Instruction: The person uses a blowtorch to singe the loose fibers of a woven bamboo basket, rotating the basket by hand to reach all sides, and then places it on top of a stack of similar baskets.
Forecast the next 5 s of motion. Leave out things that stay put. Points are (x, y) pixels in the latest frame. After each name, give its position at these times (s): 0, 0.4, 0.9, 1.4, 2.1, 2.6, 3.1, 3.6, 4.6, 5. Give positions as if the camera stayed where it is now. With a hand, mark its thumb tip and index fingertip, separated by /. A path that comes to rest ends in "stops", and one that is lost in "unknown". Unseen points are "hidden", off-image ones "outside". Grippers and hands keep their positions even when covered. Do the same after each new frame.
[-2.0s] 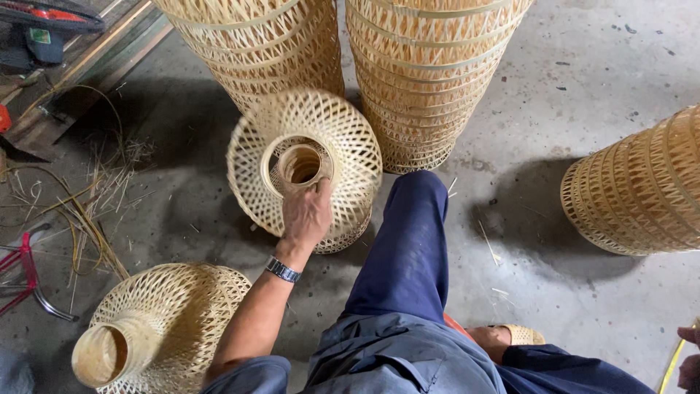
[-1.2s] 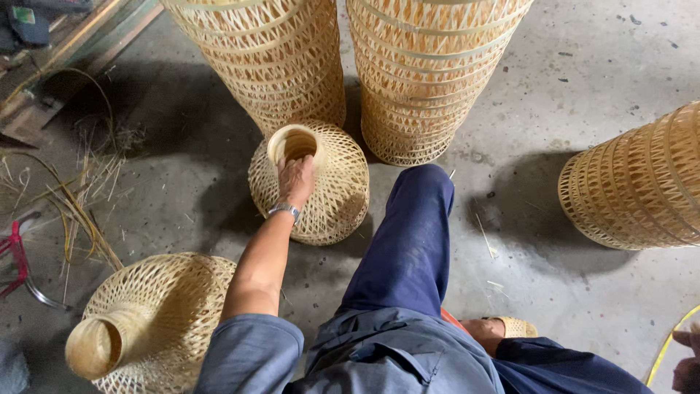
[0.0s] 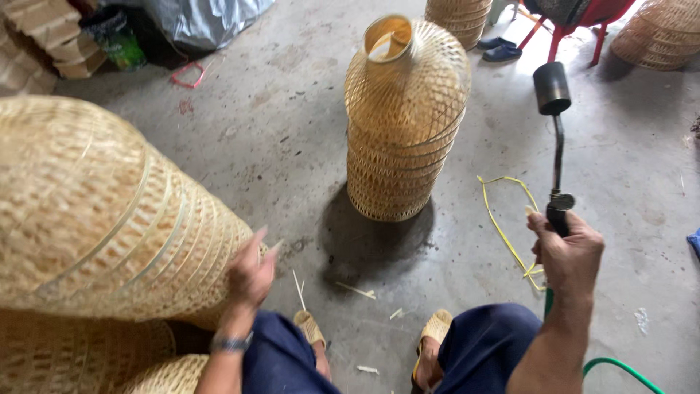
woven bamboo basket: (407, 83) (407, 83) (400, 80) (344, 76) (318, 165) (297, 186) (307, 196) (307, 201) (304, 195) (310, 195)
blowtorch with green hose: (558, 159) (549, 152) (552, 157) (536, 152) (396, 261) (400, 278) (414, 276) (404, 277) (410, 256) (396, 266)
left hand: (274, 251)/(262, 229) (386, 107)/(379, 76) (386, 76)/(376, 51) (303, 98)/(294, 93) (265, 201)/(270, 197) (240, 228)/(247, 224) (254, 229)/(255, 232) (258, 232)/(267, 233) (252, 227)/(267, 240) (256, 229)/(269, 224)
right hand: (532, 214)/(535, 224) (527, 205)/(528, 215) (531, 202)/(531, 213) (523, 205)/(523, 213) (423, 315)/(422, 308) (434, 330)/(442, 347) (433, 334)/(437, 335) (432, 327)/(438, 319) (429, 308)/(439, 318) (421, 318)/(427, 321)

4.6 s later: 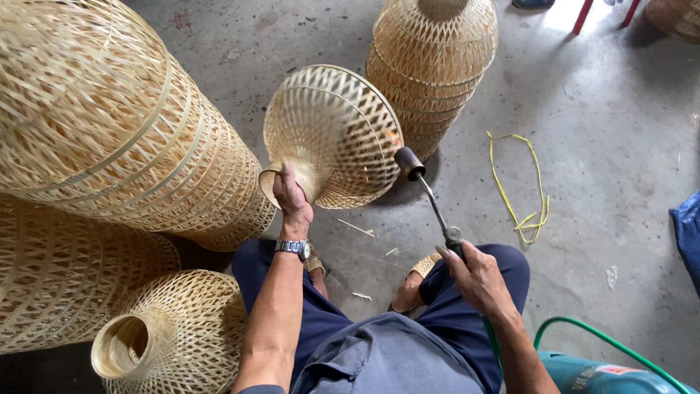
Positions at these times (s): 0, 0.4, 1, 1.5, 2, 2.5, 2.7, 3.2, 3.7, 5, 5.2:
woven bamboo basket: (330, 138) (336, 138) (331, 139) (333, 137) (343, 133) (328, 118) (328, 115) (325, 114) (331, 109) (350, 123) (339, 120)
blowtorch with green hose: (433, 204) (420, 211) (435, 203) (424, 211) (430, 208) (435, 199) (437, 192) (423, 193) (403, 194) (471, 171) (433, 202)
left hand: (280, 163)/(291, 177) (282, 165)/(294, 163) (298, 166)/(302, 168) (301, 171)/(300, 163) (294, 170)/(293, 158) (305, 172)/(301, 163) (306, 172)/(305, 165) (309, 174)/(306, 173) (318, 179)/(313, 179) (321, 184)/(320, 176) (298, 174)/(303, 166)
right hand: (446, 250)/(452, 260) (438, 257)/(441, 261) (445, 250)/(452, 262) (446, 260)/(450, 268) (452, 260)/(452, 271) (449, 254)/(456, 270) (454, 248)/(460, 265) (446, 247)/(453, 264) (428, 250)/(438, 266) (490, 244)/(490, 254) (468, 267)/(467, 270)

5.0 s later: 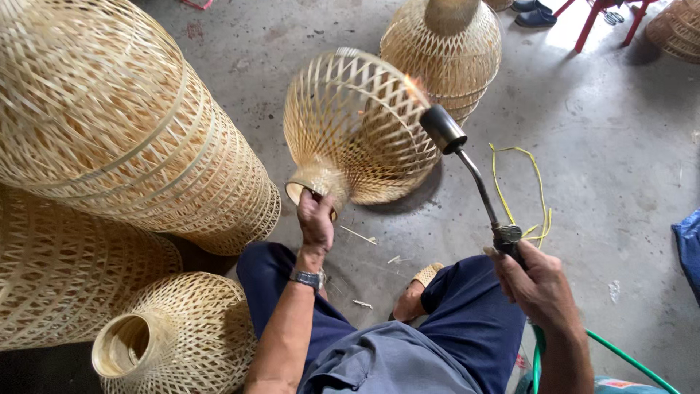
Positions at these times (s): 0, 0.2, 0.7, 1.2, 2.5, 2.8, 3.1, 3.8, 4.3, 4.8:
woven bamboo basket: (359, 129) (348, 126) (315, 127) (315, 120) (339, 121) (340, 127) (341, 136) (350, 202) (324, 177) (304, 122)
blowtorch with green hose: (478, 181) (439, 210) (446, 196) (417, 207) (455, 177) (444, 173) (471, 154) (548, 152) (546, 155) (536, 165)
left hand: (328, 188)/(327, 180) (305, 178)/(310, 170) (301, 181)/(294, 166) (314, 183)/(316, 192) (317, 192)/(320, 187) (315, 191)/(321, 182) (305, 184)/(319, 177) (259, 172)/(271, 155) (279, 192)/(290, 187) (285, 191)/(292, 186)
right hand: (495, 254)/(495, 263) (472, 275)/(471, 279) (463, 252)/(465, 268) (441, 260)/(446, 272) (486, 230)/(493, 247) (482, 222)/(486, 231) (502, 202)/(517, 211) (608, 207)/(601, 203) (598, 206)/(589, 203) (586, 217)/(586, 229)

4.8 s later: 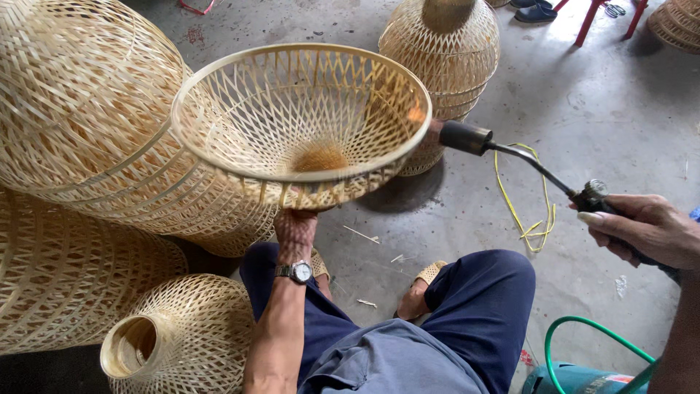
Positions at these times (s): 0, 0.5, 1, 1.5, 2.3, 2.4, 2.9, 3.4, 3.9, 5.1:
woven bamboo basket: (303, 126) (310, 115) (309, 112) (323, 111) (329, 110) (325, 97) (333, 112) (327, 111) (294, 113) (364, 202)
blowtorch with green hose: (534, 162) (471, 182) (476, 161) (468, 152) (436, 202) (463, 193) (449, 211) (477, 198) (524, 193) (499, 114)
left hand: (287, 194)/(293, 189) (288, 188)/(289, 173) (275, 180)/(278, 175) (274, 172)/(274, 172) (279, 169)/(280, 166) (275, 164)/(276, 159) (267, 167)/(274, 162) (263, 172)/(269, 167) (265, 178)/(273, 168) (291, 212)/(320, 206)
right hand: (586, 213)/(586, 225) (510, 231)/(521, 252) (515, 219)/(508, 227) (508, 209)/(507, 219) (475, 258)/(471, 252) (488, 252)/(480, 246) (483, 268)/(480, 270) (502, 270)/(490, 265) (533, 260)/(529, 275) (485, 187)/(498, 195)

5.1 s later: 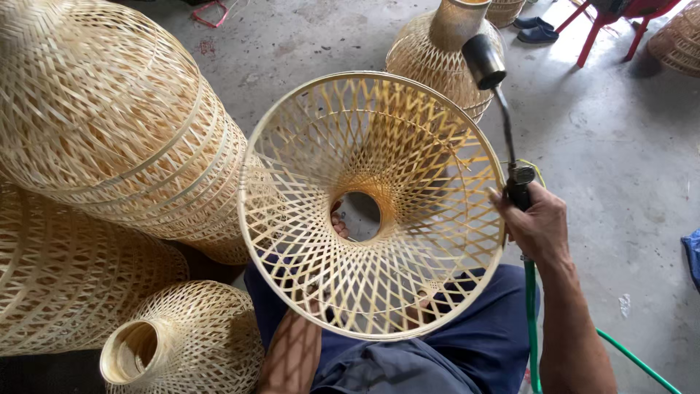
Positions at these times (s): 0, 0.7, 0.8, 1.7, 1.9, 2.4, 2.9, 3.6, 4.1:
woven bamboo basket: (370, 206) (428, 229) (429, 229) (405, 165) (398, 157) (364, 134) (338, 109) (364, 103) (350, 89)
blowtorch with green hose: (506, 123) (519, 129) (520, 126) (410, 157) (422, 159) (475, 165) (440, 217) (410, 123) (435, 166)
left hand: (297, 214)/(326, 210) (314, 223)/(318, 210) (333, 226)/(328, 211) (303, 170)/(291, 142) (296, 169)/(284, 140) (275, 160)/(260, 134) (250, 142)/(230, 119) (267, 139)/(249, 112) (247, 132)/(231, 103)
right hand: (491, 194)/(504, 203) (513, 195)/(539, 207) (514, 195)/(537, 206) (436, 218)/(439, 210) (443, 218)/(447, 209) (481, 225)/(495, 232) (468, 267)/(475, 269) (431, 181)/(434, 179) (457, 219)/(465, 219)

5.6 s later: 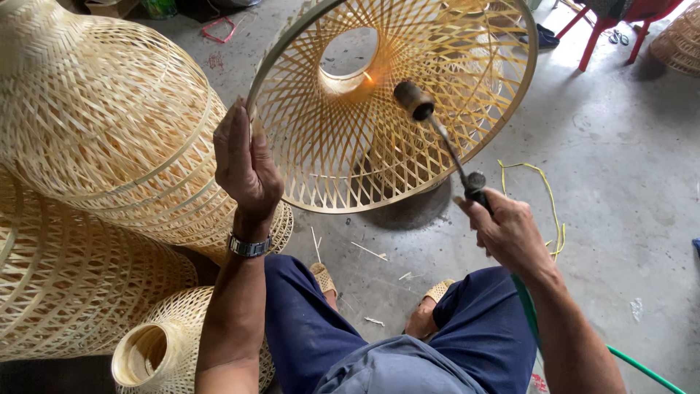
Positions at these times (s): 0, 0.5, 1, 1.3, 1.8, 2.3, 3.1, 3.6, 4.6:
woven bamboo basket: (385, 93) (389, 98) (390, 98) (391, 95) (380, 102) (374, 99) (379, 94) (342, 74) (364, 113)
blowtorch with green hose: (448, 146) (436, 137) (409, 129) (406, 153) (383, 154) (421, 152) (374, 172) (384, 202) (448, 120)
left hand: (257, 131)/(238, 106) (263, 136)/(247, 110) (273, 138)/(260, 112) (269, 136)/(253, 111) (266, 138)/(249, 115) (258, 142)/(243, 118) (259, 140)/(242, 116) (227, 116)/(208, 89) (261, 130)/(248, 108)
right hand: (464, 200)/(471, 220) (452, 197)/(461, 203) (432, 194)/(432, 193) (426, 207)/(435, 212) (417, 207)/(419, 205) (440, 203)/(444, 200) (418, 224)/(426, 235) (427, 248)/(437, 257) (475, 190)/(469, 197)

